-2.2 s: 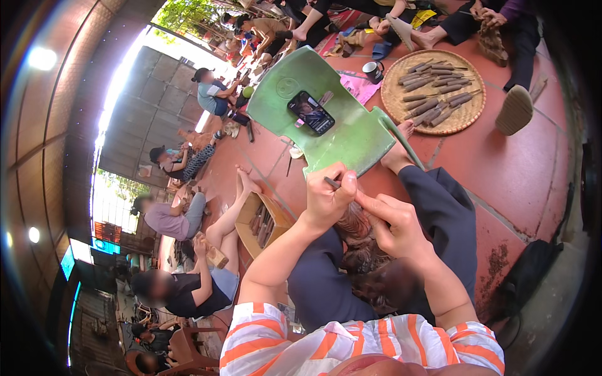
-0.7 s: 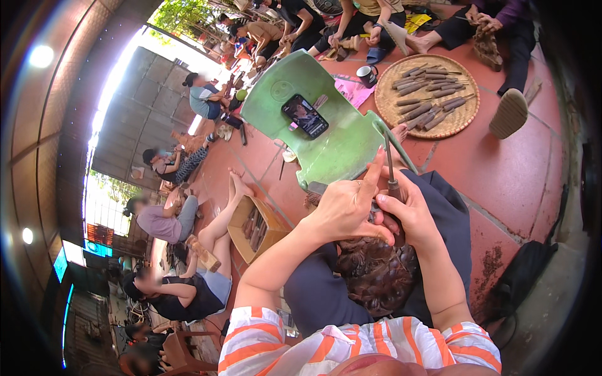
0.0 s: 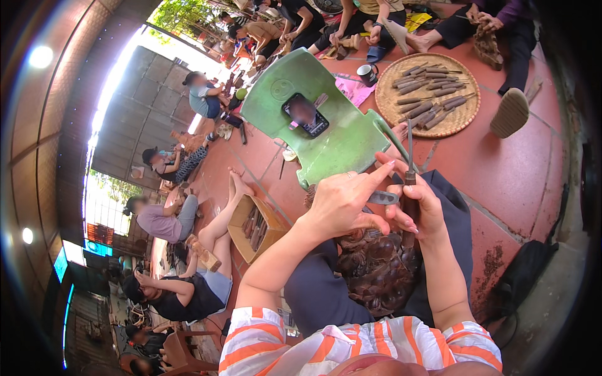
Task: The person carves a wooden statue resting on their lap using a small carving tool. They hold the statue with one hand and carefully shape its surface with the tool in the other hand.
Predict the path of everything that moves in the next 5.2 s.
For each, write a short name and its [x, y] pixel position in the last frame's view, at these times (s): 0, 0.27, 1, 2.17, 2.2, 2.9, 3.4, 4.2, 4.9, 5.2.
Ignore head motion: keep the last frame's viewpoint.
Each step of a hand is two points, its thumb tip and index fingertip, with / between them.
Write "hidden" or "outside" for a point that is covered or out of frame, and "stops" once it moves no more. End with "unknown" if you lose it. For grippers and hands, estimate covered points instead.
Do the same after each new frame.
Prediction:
wooden-handled carving chisel: [410, 180] [407, 181] [413, 176] [408, 177] [408, 177] [406, 180] [409, 175] [398, 170] hidden hidden
flat metal scraper blade: [376, 197] [378, 200] [374, 190] [374, 196] [374, 196] [378, 203] [374, 192] [343, 168] [344, 171] [342, 175]
left hand: [390, 234]/[391, 160] [386, 236]/[393, 168] [389, 225]/[378, 164] [383, 231]/[384, 170] [383, 231]/[384, 170] [382, 238]/[388, 180] [383, 228]/[385, 172] [352, 158]/[365, 154] [365, 168]/[351, 183] [364, 168]/[348, 187]
right hand: [403, 188]/[381, 156] [396, 191]/[381, 159] [389, 186]/[392, 148] [393, 188]/[381, 155] [394, 188]/[381, 155] [395, 192]/[373, 162] [391, 187]/[382, 158] [398, 175]/[389, 153] [378, 200]/[366, 181] [377, 203]/[363, 185]

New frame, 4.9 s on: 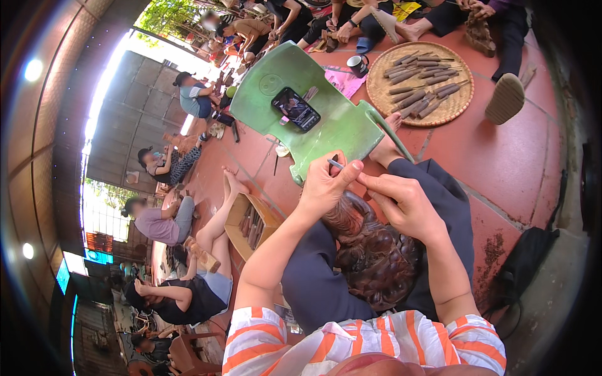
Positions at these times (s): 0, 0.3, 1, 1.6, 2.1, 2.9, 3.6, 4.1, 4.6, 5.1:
wooden-handled carving chisel: hidden hidden [353, 202] [356, 213] [355, 202] [394, 175] [415, 158] [412, 163] [412, 164] [381, 173]
flat metal scraper blade: [337, 165] [335, 169] [328, 179] [330, 188] [332, 177] [344, 193] [372, 171] [369, 167] [363, 171] [332, 158]
left hand: [359, 161]/[344, 177] [357, 161]/[342, 181] [349, 167]/[332, 185] [358, 183]/[331, 196] [361, 175]/[341, 187] [389, 239]/[371, 143] [371, 174]/[370, 163] [369, 173]/[367, 164] [366, 171]/[368, 163] [323, 135]/[332, 134]
right hand: [373, 193]/[360, 175] [373, 197]/[357, 179] [361, 207]/[348, 189] [360, 216]/[341, 200] [360, 204]/[344, 185] [381, 189]/[368, 161] [395, 168]/[390, 138] [389, 174]/[389, 137] [390, 172]/[390, 137] [357, 194]/[359, 168]

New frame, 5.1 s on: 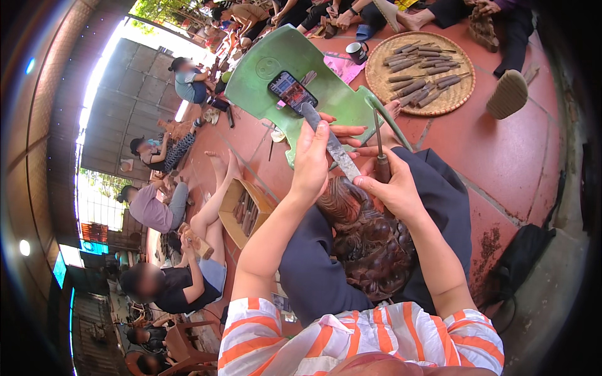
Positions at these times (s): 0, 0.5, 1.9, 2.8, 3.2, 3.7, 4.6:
wooden-handled carving chisel: [382, 160] [397, 155] [396, 157] [354, 143] [336, 132] [334, 127] [334, 127]
flat metal scraper blade: [331, 143] [335, 140] [348, 147] [376, 188] [372, 198] [378, 195] [384, 190]
left hand: [322, 119]/[331, 118] [321, 117]/[330, 112] [335, 124]/[344, 124] [375, 203]/[375, 197] [369, 214]/[363, 209] [375, 212]/[372, 206] [379, 207]/[377, 203]
right hand: [356, 180]/[359, 154] [369, 175]/[369, 139] [372, 171]/[370, 135] [360, 148]/[354, 138] [340, 132]/[335, 125] [451, 375]/[423, 371] outside

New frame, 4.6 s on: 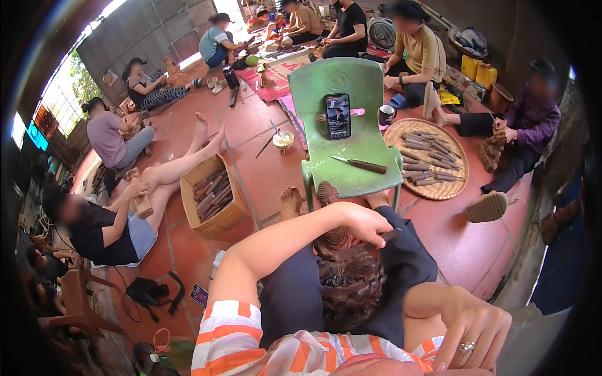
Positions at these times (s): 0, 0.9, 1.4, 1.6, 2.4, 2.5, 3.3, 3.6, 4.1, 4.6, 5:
flat metal scraper blade: [389, 234] [388, 234] [390, 232] [388, 232] [412, 223] [426, 223] [433, 227] [440, 233] [439, 234] [440, 231] [432, 234]
left hand: [382, 247]/[376, 243] [381, 247]/[376, 243] [382, 246]/[378, 243] [383, 243]/[379, 239] [401, 220]/[399, 231] [395, 235]/[387, 243] [362, 218]/[360, 216] [347, 178]/[349, 179] [238, 219]/[252, 234] [262, 252]/[261, 241] [297, 288]/[295, 271]
right hand: outside/[472, 375] [488, 372]/[475, 366] [507, 375]/[481, 361] [499, 327]/[473, 340] [424, 219]/[412, 209] [438, 219]/[423, 211] [427, 218]/[428, 220] [437, 223]/[433, 225] [435, 222]/[431, 223] [427, 222]/[425, 221] [422, 229]/[417, 230]

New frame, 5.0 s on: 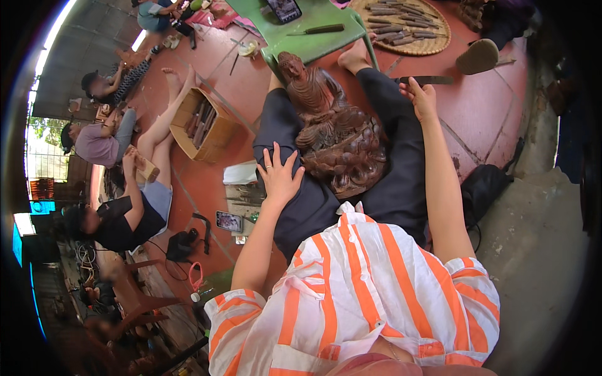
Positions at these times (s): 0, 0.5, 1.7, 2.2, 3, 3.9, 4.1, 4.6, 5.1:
flat metal scraper blade: [423, 81] [412, 137] [389, 144] [391, 144] [390, 142] [383, 143] [385, 142] [387, 140] [388, 149]
left hand: [301, 168]/[293, 152] [329, 176]/[317, 153] [384, 149]/[378, 145] [387, 151]/[381, 147] [387, 149]/[382, 143] [382, 151]/[375, 145] [383, 149]/[376, 144] [387, 146]/[379, 142] [386, 154]/[377, 149]
right hand: [410, 77]/[405, 80] [394, 145]/[391, 145] [375, 178]/[381, 169] [373, 175]/[379, 168] [373, 175]/[378, 170] [370, 174]/[376, 166] [375, 178]/[382, 170] [372, 173]/[377, 169] [369, 179]/[379, 170]

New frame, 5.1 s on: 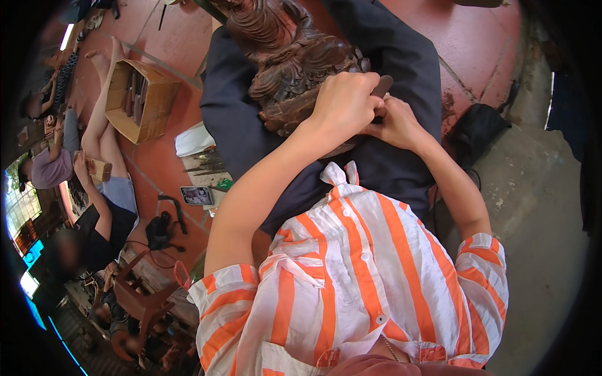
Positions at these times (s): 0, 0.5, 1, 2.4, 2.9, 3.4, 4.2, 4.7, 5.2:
flat metal scraper blade: [380, 89] [387, 81] [380, 84] [424, 71] [385, 40] [379, 54] [392, 104] [369, 100] hidden
dark wooden Buddha statue: [301, 72] [301, 72] [301, 72] [309, 71] [306, 72] [301, 80] [296, 84] [286, 86] [286, 86]
left hand: [380, 98]/[366, 91] [383, 91]/[372, 86] [378, 97]/[367, 92] [298, 94]/[266, 67] [330, 126]/[285, 89] [311, 136]/[281, 93] [309, 132]/[279, 89] [356, 116]/[350, 80] [392, 93]/[385, 94]
right hand: [357, 129]/[367, 114] [357, 124]/[362, 112] [357, 126]/[363, 112] [394, 73]/[390, 60] [366, 45]/[358, 45] [362, 61]/[350, 61] [367, 127]/[366, 124] [348, 131]/[346, 123] [354, 131]/[354, 107]

